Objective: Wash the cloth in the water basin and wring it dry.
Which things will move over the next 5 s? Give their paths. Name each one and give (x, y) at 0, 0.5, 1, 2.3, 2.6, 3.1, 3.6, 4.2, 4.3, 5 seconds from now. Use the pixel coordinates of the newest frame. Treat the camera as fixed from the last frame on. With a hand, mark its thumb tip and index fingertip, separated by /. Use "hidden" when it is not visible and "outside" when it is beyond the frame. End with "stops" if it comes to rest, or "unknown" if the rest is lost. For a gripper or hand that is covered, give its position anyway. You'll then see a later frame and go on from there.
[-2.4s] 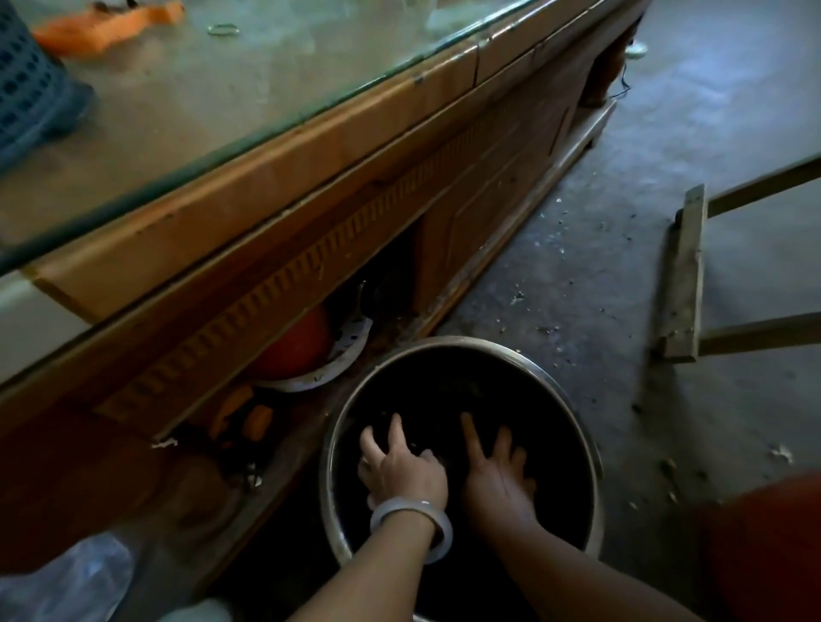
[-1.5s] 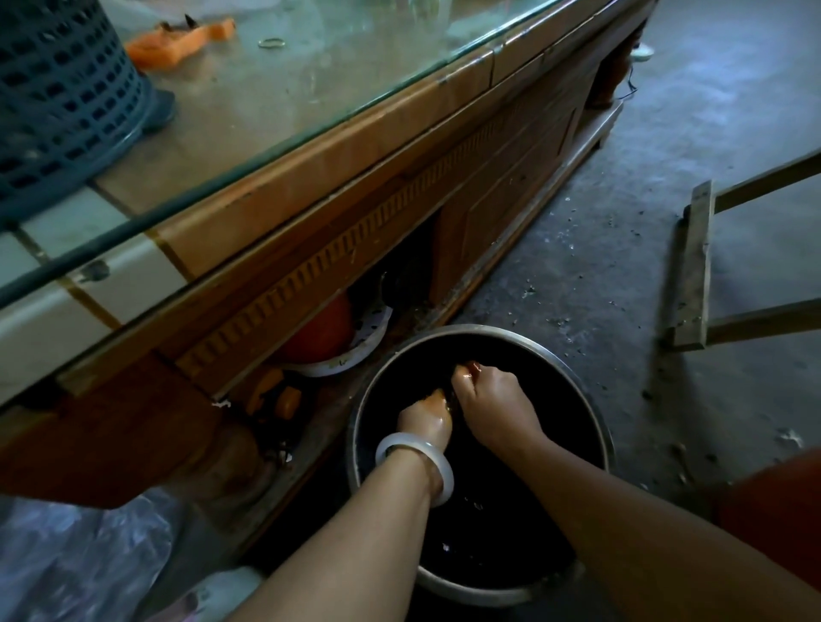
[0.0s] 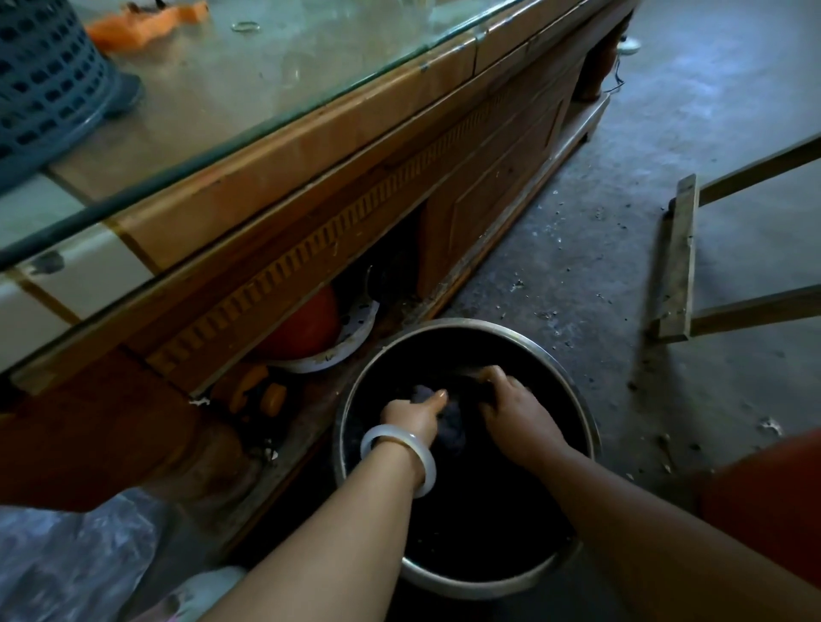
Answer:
dark gray cloth: (449, 413) (433, 423) (442, 405) (433, 392) (460, 420) (422, 430) (444, 411) (443, 451) (445, 437) (450, 409)
left hand: (440, 395)/(422, 410) (402, 387)/(419, 422) (438, 379)/(440, 389) (437, 377)/(441, 392) (443, 408)/(445, 410) (400, 396)/(428, 421) (433, 392)/(444, 398) (407, 429)/(388, 438) (429, 421)/(415, 435) (454, 378)/(453, 399)
right hand: (478, 404)/(479, 375) (421, 428)/(418, 418) (435, 378)/(441, 403) (431, 368)/(434, 381) (471, 390)/(480, 385) (416, 431)/(412, 419) (436, 366)/(441, 386) (450, 459)/(482, 401) (437, 454)/(458, 428) (447, 359)/(455, 389)

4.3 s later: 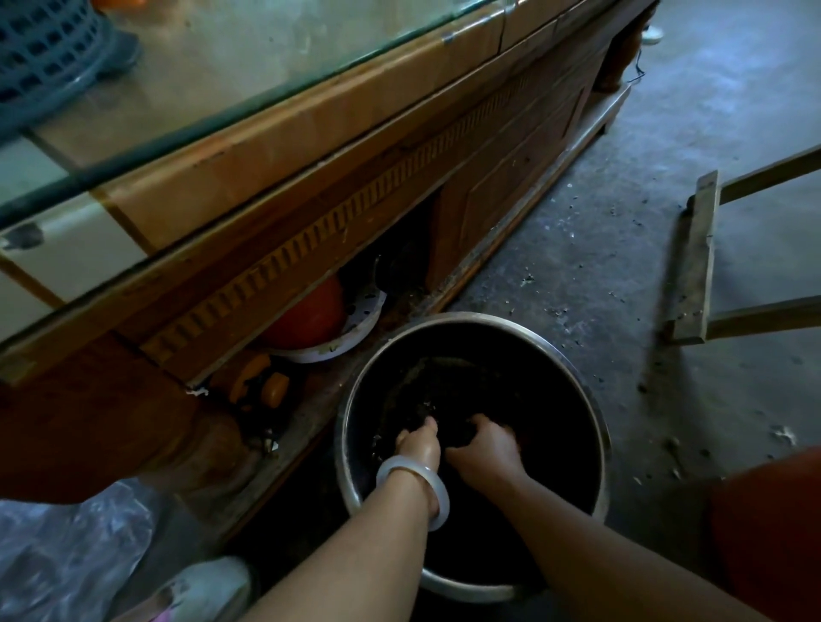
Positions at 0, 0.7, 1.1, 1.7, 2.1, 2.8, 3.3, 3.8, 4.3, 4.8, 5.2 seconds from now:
dark gray cloth: (449, 433) (456, 405) (435, 445) (435, 391) (457, 405) (459, 435) (477, 329) (488, 352) (530, 399) (482, 390) (464, 400)
left hand: (433, 416)/(418, 430) (461, 374)/(459, 395) (404, 399)/(390, 407) (421, 354)/(462, 359) (446, 390)/(444, 412) (459, 474)/(448, 400) (469, 341)/(476, 309) (488, 284)/(496, 293) (469, 368)/(543, 296) (467, 389)/(471, 361) (458, 442)/(457, 442)
right hand: (440, 450)/(462, 424) (455, 354)/(461, 385) (456, 435)/(485, 390) (405, 378)/(413, 401) (462, 364)/(465, 399) (466, 450)/(467, 441) (488, 354)/(470, 307) (466, 338)/(437, 342) (487, 377)/(469, 373) (464, 451)/(452, 427) (462, 412)/(446, 363)

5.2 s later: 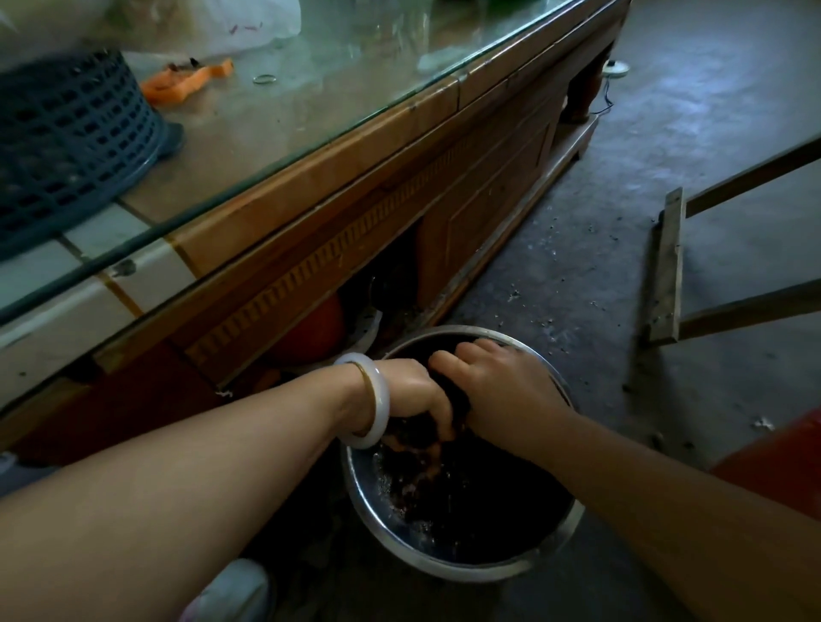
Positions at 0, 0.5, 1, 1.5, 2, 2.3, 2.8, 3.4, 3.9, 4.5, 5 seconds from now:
dark gray cloth: (452, 398) (451, 359) (461, 397) (457, 403) (454, 390) (483, 389) (460, 402) (450, 402) (466, 400) (452, 372) (450, 390)
left hand: (446, 432)/(447, 434) (434, 384)/(436, 304) (445, 390)/(453, 368) (453, 440)/(457, 439) (459, 410)/(447, 393) (431, 366)/(465, 322) (446, 393)/(448, 379) (431, 429)/(433, 430) (454, 449)/(452, 429) (419, 396)/(446, 319) (429, 399)/(426, 404)
right hand: (452, 410)/(435, 367) (449, 390)/(448, 366) (444, 444)/(447, 441) (458, 413)/(450, 376) (451, 408)/(447, 364) (456, 377)/(457, 384) (448, 442)/(454, 439) (449, 412)/(445, 386) (468, 380)/(452, 364) (441, 397)/(441, 369) (449, 404)/(443, 385)

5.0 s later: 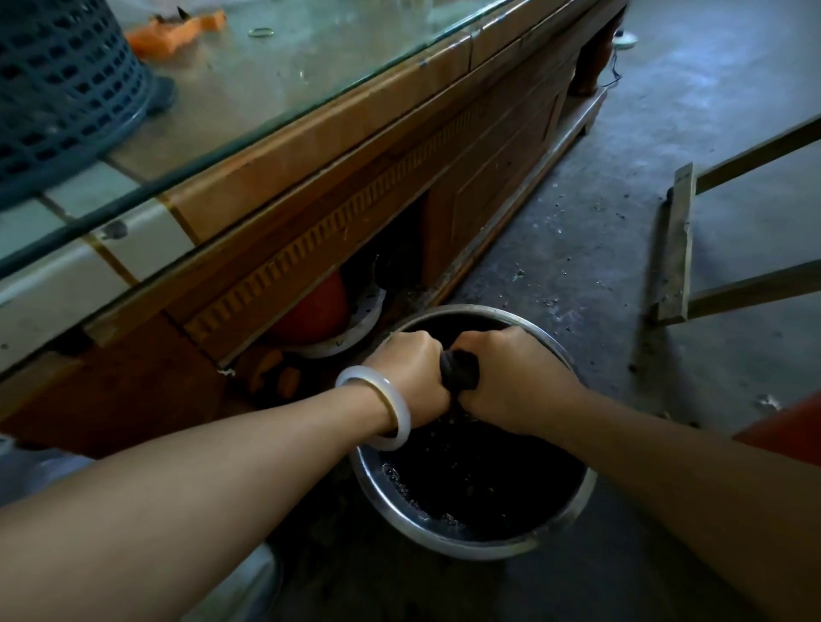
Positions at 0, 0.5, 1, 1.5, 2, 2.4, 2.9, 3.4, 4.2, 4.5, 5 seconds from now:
dark gray cloth: (458, 369) (465, 357) (453, 356) (441, 343) (484, 231) outside hidden hidden hidden hidden hidden
left hand: (436, 378)/(434, 384) (450, 405)/(453, 393) (443, 402)/(443, 390) (445, 380)/(453, 367) (449, 236)/(444, 193) outside unknown
right hand: (457, 383)/(450, 364) (453, 354)/(469, 342) (450, 361)/(456, 346) (452, 362)/(455, 315) (481, 268)/(507, 189) outside unknown

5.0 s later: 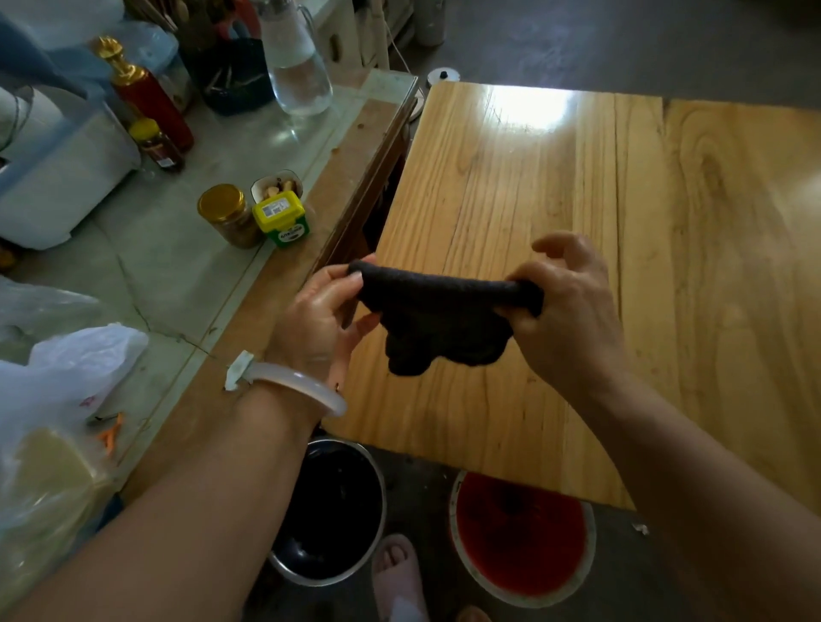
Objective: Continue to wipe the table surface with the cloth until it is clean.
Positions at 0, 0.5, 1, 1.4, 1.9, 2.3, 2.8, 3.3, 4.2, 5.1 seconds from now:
dark gray cloth: (444, 314) (432, 363) (439, 363) (448, 369) (442, 364) (443, 362) (450, 299) (424, 301) (444, 376) (494, 221)
left hand: (356, 276)/(371, 267) (388, 390)/(382, 366) (444, 353)/(447, 339) (438, 356)/(441, 333) (439, 347)/(438, 334) (369, 306)/(371, 302) (367, 319)/(348, 317) (334, 323)/(337, 327) (373, 306)/(368, 303) (416, 283)/(411, 288)
right hand: (506, 300)/(506, 288) (471, 405)/(460, 385) (452, 316)/(438, 315) (446, 350)/(444, 323) (449, 348)/(449, 312) (411, 399)/(388, 364) (410, 309)/(406, 278) (380, 294)/(393, 260) (419, 417)/(390, 387) (453, 217)/(461, 192)

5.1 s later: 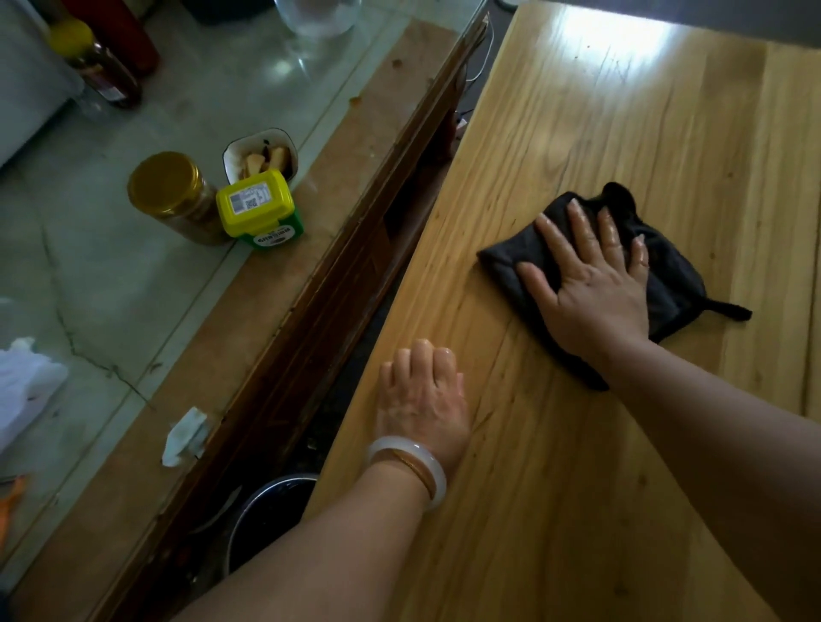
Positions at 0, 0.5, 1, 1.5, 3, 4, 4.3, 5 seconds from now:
dark gray cloth: (595, 280) (462, 275) (567, 294) (630, 408) (547, 169) (661, 175) (621, 202) (636, 117)
left hand: (451, 373)/(441, 373) (433, 384)/(426, 370) (450, 377)/(440, 378) (451, 379)/(438, 382) (561, 281)/(547, 272) (567, 278)/(548, 279) (565, 277)/(549, 274) (565, 279)/(548, 283)
right hand: (528, 263)/(546, 215) (400, 293)/(389, 247) (511, 310)/(494, 259) (563, 431)/(545, 364) (492, 177)/(483, 137) (602, 161)/(611, 122) (564, 200)/(551, 160) (581, 98)/(595, 66)

